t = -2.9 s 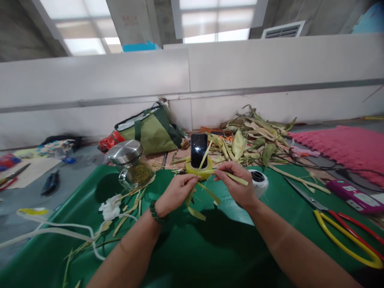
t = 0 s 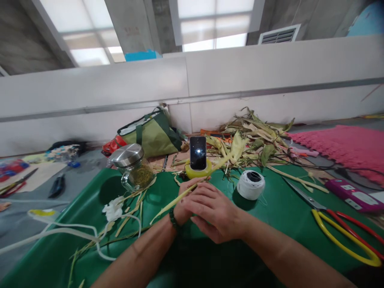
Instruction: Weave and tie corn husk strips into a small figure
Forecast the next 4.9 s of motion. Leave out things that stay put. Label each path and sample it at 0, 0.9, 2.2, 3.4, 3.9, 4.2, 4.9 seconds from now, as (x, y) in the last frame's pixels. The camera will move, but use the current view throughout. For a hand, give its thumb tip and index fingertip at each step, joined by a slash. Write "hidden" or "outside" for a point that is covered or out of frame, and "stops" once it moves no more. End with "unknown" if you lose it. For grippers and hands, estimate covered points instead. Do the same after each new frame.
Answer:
left hand: (208, 183)/(210, 181) (204, 178)/(204, 179) (205, 186)/(205, 173) (210, 187)/(212, 186) (208, 187)/(206, 189) (208, 188)/(201, 187) (210, 183)/(205, 187)
right hand: (196, 217)/(183, 210) (200, 191)/(203, 193) (206, 184)/(203, 184) (205, 178)/(212, 185) (211, 199)/(200, 180) (207, 186)/(206, 183) (207, 180)/(202, 182)

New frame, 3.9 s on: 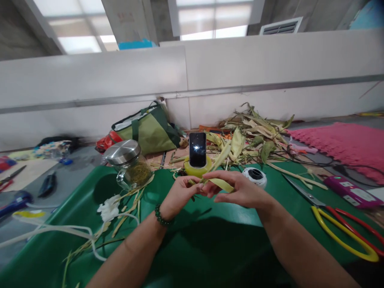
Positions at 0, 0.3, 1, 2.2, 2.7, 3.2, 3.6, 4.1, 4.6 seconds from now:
bundle of pale green corn husk strips: (202, 182) (203, 182) (201, 178) (200, 186) (203, 187) (204, 195) (206, 199) (205, 204) (205, 198)
left hand: (209, 186)/(207, 187) (209, 186)/(202, 186) (212, 181)/(206, 185) (212, 184)/(207, 191) (212, 193)/(205, 197) (213, 204)/(206, 206) (212, 211)/(210, 213) (215, 219)/(208, 220) (214, 216)/(208, 217)
right hand: (213, 199)/(201, 178) (209, 185)/(207, 181) (207, 179)/(202, 181) (209, 189)/(206, 193) (213, 182)/(214, 188) (214, 194)/(215, 198) (212, 193)/(209, 198) (213, 195)/(208, 202) (209, 190)/(208, 196)

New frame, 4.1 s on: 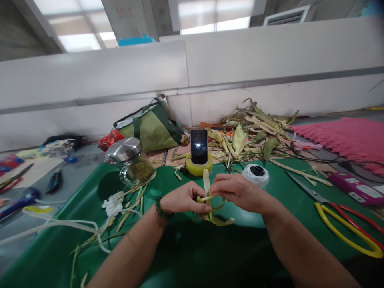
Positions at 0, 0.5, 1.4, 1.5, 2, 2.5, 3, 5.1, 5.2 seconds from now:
bundle of pale green corn husk strips: (206, 200) (206, 194) (206, 197) (206, 197) (205, 201) (203, 190) (201, 185) (205, 200) (210, 204)
left hand: (216, 214)/(209, 216) (215, 212)/(209, 213) (214, 211)/(209, 209) (212, 210)/(210, 209) (205, 213)/(208, 213) (211, 200)/(211, 202) (206, 197)/(208, 198) (218, 197)/(216, 205) (218, 192)/(212, 204)
right hand: (214, 191)/(209, 199) (210, 186)/(209, 192) (208, 189)/(207, 194) (209, 193)/(208, 196) (209, 196)/(205, 201) (206, 186)/(207, 191) (208, 189)/(199, 186) (194, 189)/(193, 195) (198, 184)/(197, 190)

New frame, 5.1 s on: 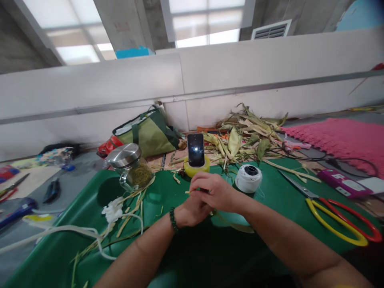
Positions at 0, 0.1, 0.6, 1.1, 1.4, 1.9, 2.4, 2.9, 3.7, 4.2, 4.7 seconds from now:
bundle of pale green corn husk strips: (203, 200) (208, 204) (199, 181) (201, 180) (194, 175) (196, 171) (199, 172) (196, 171) (196, 175) (195, 177) (199, 177)
left hand: (215, 197)/(214, 205) (214, 192)/(210, 204) (201, 174)/(204, 184) (201, 176)/(208, 181) (195, 170)/(201, 170) (194, 169)/(191, 172) (202, 182)/(199, 175) (201, 179)/(199, 170) (199, 170)/(194, 183) (204, 187)/(202, 192) (213, 194)/(208, 203)
right hand: (192, 190)/(192, 195) (195, 186)/(195, 191) (206, 159)/(208, 168) (211, 153)/(213, 159) (200, 163)/(197, 171) (201, 164)/(206, 172) (202, 163)/(206, 170) (203, 164)/(205, 171) (198, 167)/(202, 173) (198, 183)/(204, 185) (198, 179)/(200, 182)

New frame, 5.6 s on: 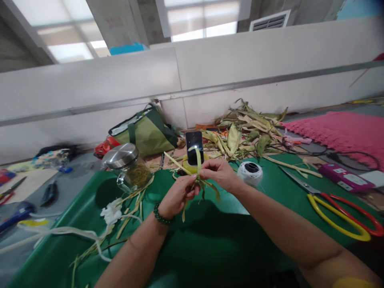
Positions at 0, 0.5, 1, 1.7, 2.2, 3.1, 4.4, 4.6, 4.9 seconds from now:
left hand: (200, 174)/(198, 190) (196, 170)/(194, 174) (195, 169)/(190, 178) (202, 177)/(201, 183) (200, 174)/(201, 183) (199, 181)/(190, 160) (203, 189)/(202, 168) (200, 186)/(202, 169) (203, 182)/(201, 180)
right hand: (199, 173)/(203, 176) (193, 180)/(200, 183) (199, 182)/(207, 189) (195, 173)/(201, 181) (196, 167)/(202, 174) (196, 185)/(201, 182) (201, 182)/(201, 179) (197, 175)/(198, 176) (194, 172)/(198, 179)

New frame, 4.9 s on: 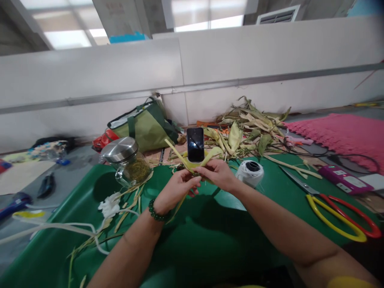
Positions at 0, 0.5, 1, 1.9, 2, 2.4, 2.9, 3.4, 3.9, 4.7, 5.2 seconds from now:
bundle of pale green corn husk strips: (196, 170) (196, 174) (200, 181) (209, 194) (209, 193) (205, 186) (205, 187) (205, 188) (202, 180) (200, 185) (203, 183)
left hand: (204, 179)/(202, 177) (199, 174)/(198, 182) (215, 187)/(212, 193) (224, 198)/(214, 210) (224, 199)/(217, 209) (210, 177)/(212, 192) (215, 188)/(209, 196) (213, 188)/(212, 195) (210, 179)/(205, 183) (213, 191)/(210, 198) (220, 193)/(214, 199)
right hand: (194, 169)/(198, 175) (196, 167)/(207, 179) (194, 180)/(202, 187) (195, 176)/(213, 185) (194, 176)/(212, 184) (206, 187)/(213, 191) (211, 188)/(215, 190) (199, 179)/(203, 184) (203, 178)/(209, 184) (194, 179)/(197, 183) (198, 177)/(201, 182)

